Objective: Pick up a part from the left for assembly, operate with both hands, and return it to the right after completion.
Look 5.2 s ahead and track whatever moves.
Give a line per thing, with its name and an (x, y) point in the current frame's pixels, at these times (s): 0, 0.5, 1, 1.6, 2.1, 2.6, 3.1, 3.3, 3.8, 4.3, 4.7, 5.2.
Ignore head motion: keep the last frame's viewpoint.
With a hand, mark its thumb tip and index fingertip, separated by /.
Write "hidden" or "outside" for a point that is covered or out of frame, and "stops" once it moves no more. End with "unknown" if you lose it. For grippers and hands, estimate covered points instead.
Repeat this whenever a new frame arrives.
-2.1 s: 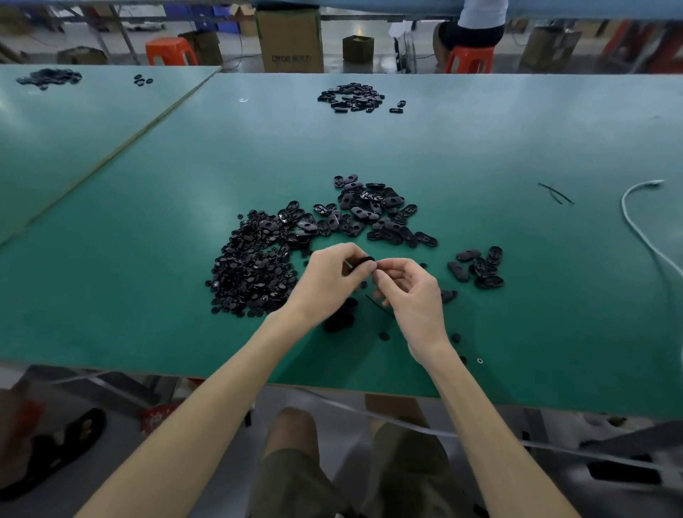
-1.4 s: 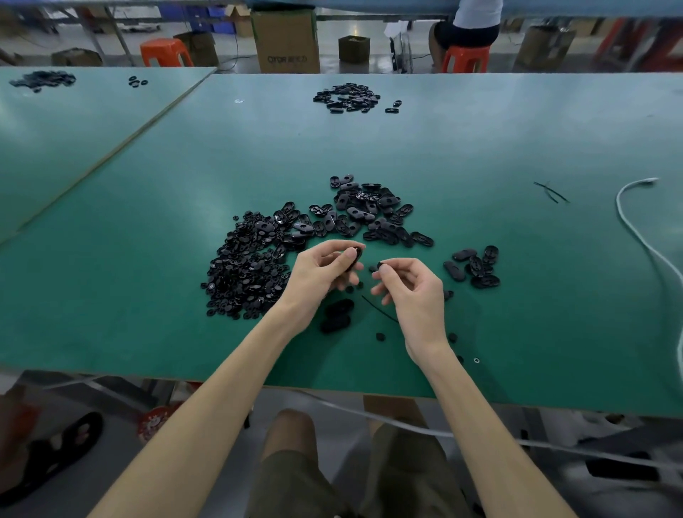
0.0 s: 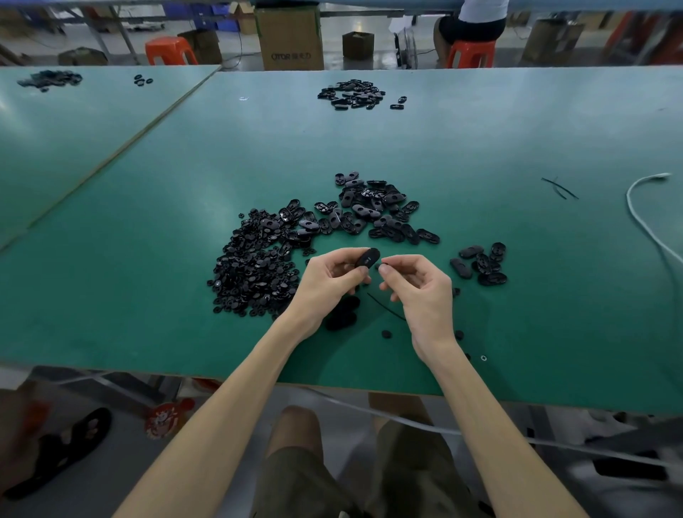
left hand: (365, 271)/(372, 253) (369, 270)/(370, 246) (364, 262)/(356, 261) (372, 272)/(361, 268) (372, 275)/(360, 271) (371, 276)/(360, 271) (369, 273)/(368, 262) (367, 272)/(366, 262) (367, 265)/(371, 259) (372, 274)/(374, 264) stops

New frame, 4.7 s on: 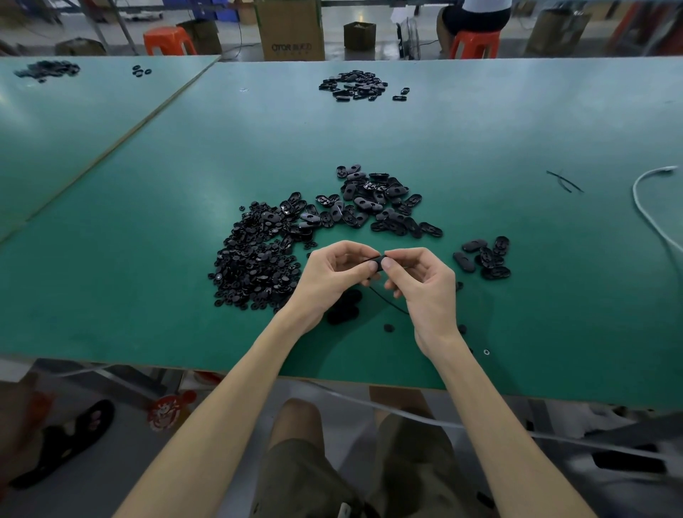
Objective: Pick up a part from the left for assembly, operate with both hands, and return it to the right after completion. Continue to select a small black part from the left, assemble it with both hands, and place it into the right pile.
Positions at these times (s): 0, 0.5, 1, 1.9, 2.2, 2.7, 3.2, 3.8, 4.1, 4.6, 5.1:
black oval plastic shell: (378, 262) (376, 262) (375, 263) (412, 225) (481, 252) (474, 245) stops
black oval plastic shell: hidden hidden hidden hidden hidden hidden (391, 236) (378, 239) stops
left hand: (375, 268)/(375, 257) (373, 269)/(373, 259) (369, 271)/(372, 262) (400, 234)/(400, 225) (472, 247)/(476, 239) (369, 229)/(392, 212) (379, 234)/(383, 228) (375, 257)/(379, 253) (308, 244)/(313, 241) (317, 246)/(316, 250) (363, 253)/(366, 249)
right hand: (385, 263)/(389, 260) (381, 265)/(386, 262) (380, 267)/(384, 264) (396, 258)/(395, 255) (415, 265)/(401, 265) (392, 257)/(388, 262) (396, 256)/(391, 259) (395, 256)/(391, 255) (393, 260)/(393, 246) stops

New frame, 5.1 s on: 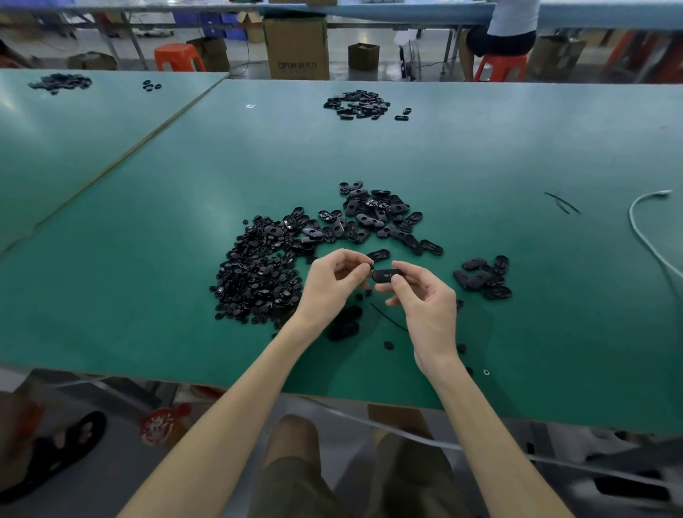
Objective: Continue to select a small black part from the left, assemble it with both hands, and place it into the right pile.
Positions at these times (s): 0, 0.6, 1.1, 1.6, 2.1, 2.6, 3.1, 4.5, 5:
black oval plastic shell: (386, 276) (389, 276) (382, 275) (380, 275) (375, 270) (372, 275) (381, 279) (370, 280) (379, 278)
left hand: (364, 269)/(367, 266) (374, 277)/(375, 273) (374, 276)/(370, 273) (372, 276)/(369, 274) (372, 271)/(367, 258) (371, 275)/(370, 263) (378, 284)/(378, 271) (366, 285)/(374, 278) (372, 282)/(378, 273)
right hand: (396, 277)/(394, 264) (393, 278)/(392, 266) (383, 281)/(386, 269) (380, 284)/(384, 273) (379, 283)/(386, 271) (373, 286)/(379, 279) (389, 280)/(388, 275) (381, 285)/(384, 284) (388, 283)/(392, 277)

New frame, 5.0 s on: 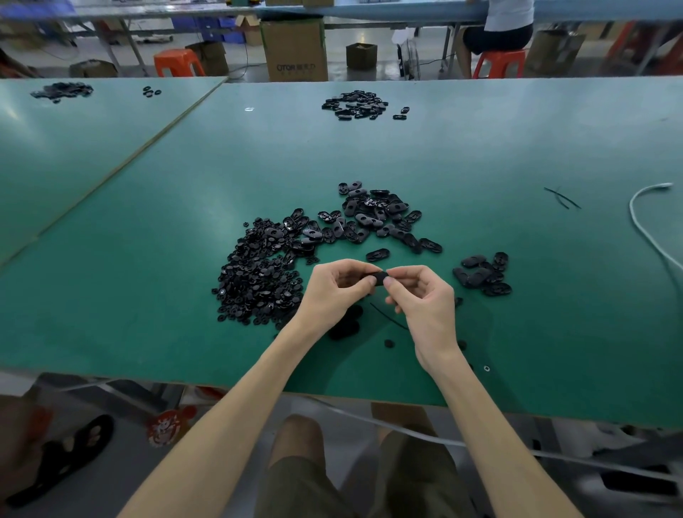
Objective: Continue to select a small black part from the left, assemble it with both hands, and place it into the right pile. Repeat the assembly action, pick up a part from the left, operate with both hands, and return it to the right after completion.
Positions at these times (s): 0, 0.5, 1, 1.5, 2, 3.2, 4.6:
black oval plastic shell: (378, 278) (471, 251) (467, 261) stops
black oval plastic shell: (378, 255) (378, 255) (380, 256) (382, 256) (393, 273) (387, 272) (361, 264)
left hand: (371, 282)/(377, 272) (463, 252)/(467, 247) (433, 243)/(453, 238) (378, 258)/(381, 253) (360, 277)/(363, 275) (371, 271)/(370, 265) (363, 267)/(356, 256)
right hand: (387, 282)/(391, 277) (398, 286)/(394, 284) (392, 283)/(391, 283) (395, 276)/(398, 268) (399, 274)/(400, 269) (397, 276)/(398, 267) (376, 285)/(373, 272)

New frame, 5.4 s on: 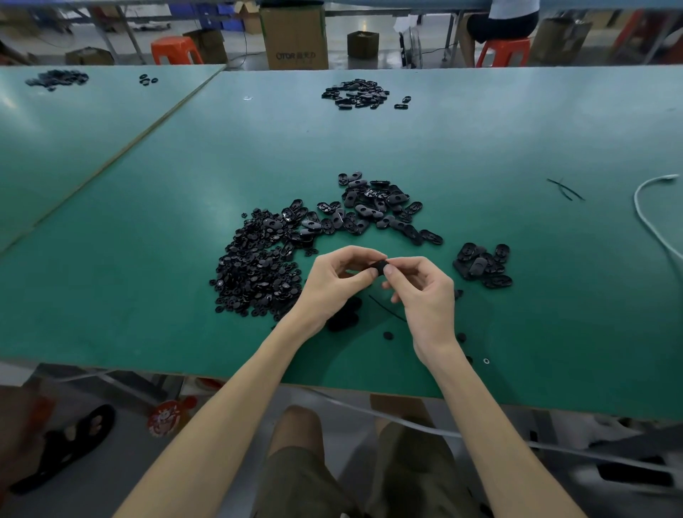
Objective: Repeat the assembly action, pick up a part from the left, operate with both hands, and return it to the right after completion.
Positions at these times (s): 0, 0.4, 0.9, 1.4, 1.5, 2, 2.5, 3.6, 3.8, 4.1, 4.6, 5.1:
black oval plastic shell: (379, 266) (373, 266) (377, 266) (396, 240) (435, 235) (517, 258) stops
black oval plastic shell: (412, 234) (412, 234) (412, 234) (412, 234) (412, 235) (412, 242) (412, 247) (387, 267) (392, 265) (391, 266) (388, 262) (384, 264)
left hand: (375, 272)/(382, 258) (369, 273)/(381, 260) (372, 273)/(382, 259) (386, 247)/(391, 233) (420, 240)/(425, 227) (443, 226)/(451, 219) (400, 246)/(406, 241) (371, 280)/(369, 276) (364, 267)/(362, 268) (366, 253)/(365, 256) (373, 259)/(369, 259) (373, 261)/(369, 262)
right hand: (387, 270)/(388, 266) (382, 272)/(384, 269) (384, 272)/(386, 269) (395, 266)/(395, 257) (395, 268)/(392, 267) (396, 275)/(393, 280) (386, 277)/(377, 280) (399, 267)/(395, 260) (403, 267)/(401, 259) (402, 268)/(400, 259) (393, 268)/(398, 262) (381, 273)/(389, 266)

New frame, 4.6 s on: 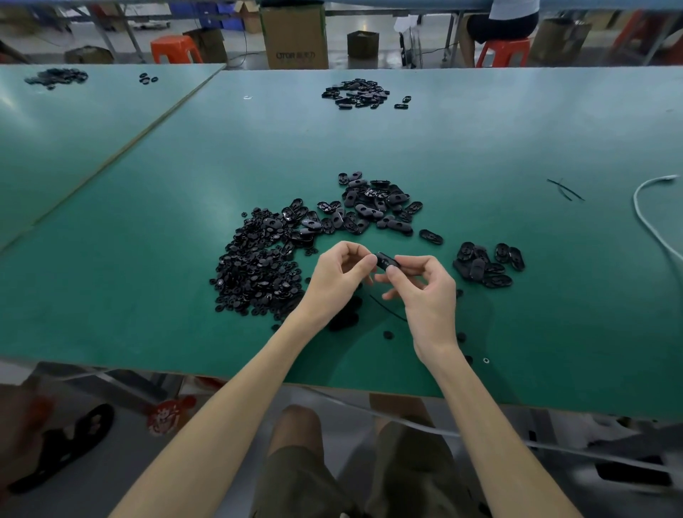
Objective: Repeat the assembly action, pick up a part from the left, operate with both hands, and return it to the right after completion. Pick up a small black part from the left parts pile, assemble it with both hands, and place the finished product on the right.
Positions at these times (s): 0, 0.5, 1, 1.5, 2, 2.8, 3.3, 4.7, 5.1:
black oval plastic shell: (387, 263) (384, 264) (381, 265) (377, 264) (379, 265) (373, 268) (379, 266) (508, 280) (508, 280)
black oval plastic shell: (400, 226) (400, 226) (400, 226) (400, 226) (400, 226) (400, 226) (400, 226) (401, 232) (393, 248)
left hand: (373, 259)/(368, 260) (373, 261)/(369, 262) (374, 265)/(368, 266) (382, 273)/(379, 263) (376, 271)/(380, 259) (373, 275)/(377, 267) (377, 273)/(381, 261) (389, 237)/(407, 227) (382, 243)/(385, 227)
right hand: (393, 268)/(397, 263) (380, 273)/(389, 266) (379, 272)/(388, 266) (387, 273)/(386, 264) (389, 269)/(388, 260) (383, 272)/(384, 266) (388, 270)/(389, 264) (390, 274)/(380, 271) (395, 275)/(387, 267)

